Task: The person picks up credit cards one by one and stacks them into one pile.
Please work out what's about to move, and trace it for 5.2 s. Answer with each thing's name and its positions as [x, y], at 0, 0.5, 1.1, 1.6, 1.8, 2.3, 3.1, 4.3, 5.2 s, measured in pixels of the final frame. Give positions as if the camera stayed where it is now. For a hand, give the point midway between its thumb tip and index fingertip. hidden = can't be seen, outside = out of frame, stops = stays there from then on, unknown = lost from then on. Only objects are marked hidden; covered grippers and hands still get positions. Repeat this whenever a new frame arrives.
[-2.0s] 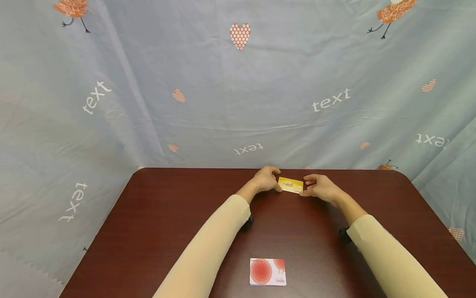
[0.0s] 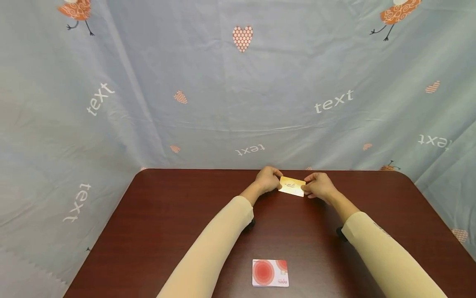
yellow credit card: [292, 186] [291, 190] [289, 195] [287, 199] [285, 201] [282, 206] [277, 214] [270, 231] [269, 250]
left hand: [272, 181] [271, 185] [268, 191] [265, 195] [263, 197] [260, 202] [255, 209] [247, 225] [246, 244]
right hand: [292, 184] [290, 186] [288, 191] [286, 194] [285, 196] [281, 200] unknown

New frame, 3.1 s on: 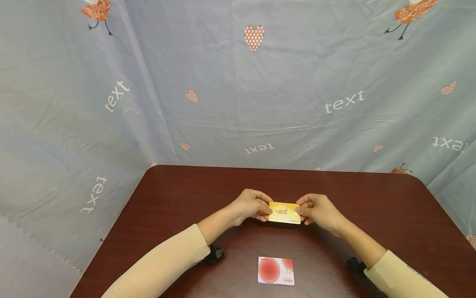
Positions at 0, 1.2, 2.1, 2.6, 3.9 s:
yellow credit card: [284, 213] [277, 229] [276, 248] [275, 257] [274, 270]
left hand: [263, 207] [254, 223] [253, 240] [253, 249] [252, 263]

